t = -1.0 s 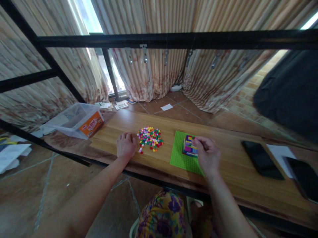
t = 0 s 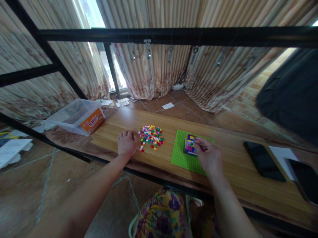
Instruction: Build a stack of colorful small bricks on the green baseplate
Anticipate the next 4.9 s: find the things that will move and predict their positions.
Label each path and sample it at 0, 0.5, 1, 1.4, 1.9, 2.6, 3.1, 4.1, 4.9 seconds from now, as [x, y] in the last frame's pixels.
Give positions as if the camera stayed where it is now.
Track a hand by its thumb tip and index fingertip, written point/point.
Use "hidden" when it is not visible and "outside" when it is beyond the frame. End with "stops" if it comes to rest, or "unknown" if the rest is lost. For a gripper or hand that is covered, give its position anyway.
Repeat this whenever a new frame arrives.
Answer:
right hand: [195, 144]/[194, 140] [199, 140]/[200, 137] [195, 140]/[197, 136] [194, 140]/[195, 135] [158, 150]/[155, 149] [177, 145]/[173, 144] [203, 142]/[198, 142] [199, 141]/[199, 139] [200, 139]/[200, 137]

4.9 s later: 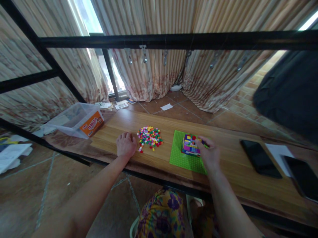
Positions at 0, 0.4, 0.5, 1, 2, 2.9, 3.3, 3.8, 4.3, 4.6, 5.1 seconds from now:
right hand: [197, 140]/[197, 138] [179, 146]/[175, 144] [171, 148]/[166, 146] [162, 145]/[159, 145] [170, 147]/[165, 147] [196, 144]/[192, 143] [197, 144]/[194, 142] [198, 141]/[200, 138] [196, 140]/[198, 137] [196, 140]/[198, 137] [198, 139]/[194, 136]

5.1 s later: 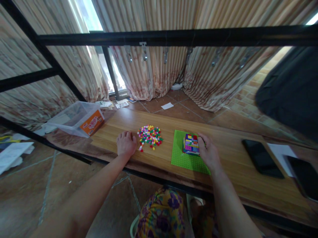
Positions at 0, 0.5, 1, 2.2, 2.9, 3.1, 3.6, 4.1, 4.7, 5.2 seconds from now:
small yellow brick: [154, 149] [154, 149] [153, 149] [198, 143] [193, 145] [194, 144] hidden hidden hidden hidden
right hand: [199, 138]/[196, 135] [198, 142]/[195, 138] [156, 149]/[155, 148] [199, 145]/[197, 145] [194, 145]/[193, 147] [197, 145]/[195, 146] [195, 142]/[199, 139] [194, 143]/[198, 138] [202, 141]/[205, 137] [150, 156]/[147, 155]

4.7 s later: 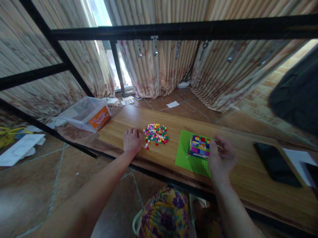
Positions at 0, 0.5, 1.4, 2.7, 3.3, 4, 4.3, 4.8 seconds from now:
small red brick: [148, 148] [148, 148] [167, 145] [205, 145] hidden hidden hidden hidden
right hand: [212, 141]/[215, 138] [156, 153]/[153, 152] [168, 147]/[164, 148] [205, 144]/[204, 146] [202, 144]/[209, 138] [214, 138]/[212, 135] [205, 140]/[203, 138] [206, 141]/[205, 137]

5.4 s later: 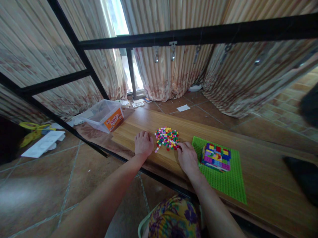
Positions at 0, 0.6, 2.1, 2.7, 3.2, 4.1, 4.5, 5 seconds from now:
small red brick: [178, 147] [189, 148] [218, 148] [218, 148] [218, 148] hidden hidden hidden
small pink brick: [156, 151] [156, 151] [156, 151] [156, 151] [156, 151] [164, 149] [167, 148] [195, 154]
right hand: [179, 148]/[174, 146] [190, 150]/[186, 147] unknown

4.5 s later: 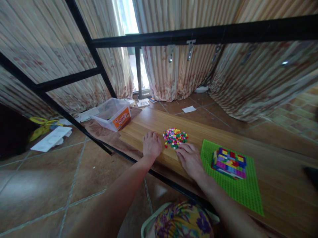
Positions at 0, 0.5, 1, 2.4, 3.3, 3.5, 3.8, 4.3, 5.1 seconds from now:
small pink brick: [176, 150] [207, 158] [266, 168] [238, 160] hidden hidden hidden hidden hidden
right hand: [177, 152]/[173, 153] [211, 153]/[209, 149] [270, 168]/[267, 166] [242, 163]/[235, 162] [237, 157]/[235, 155] [238, 157]/[235, 155] [243, 157]/[240, 156] [199, 158]/[193, 156] [181, 151]/[178, 151]

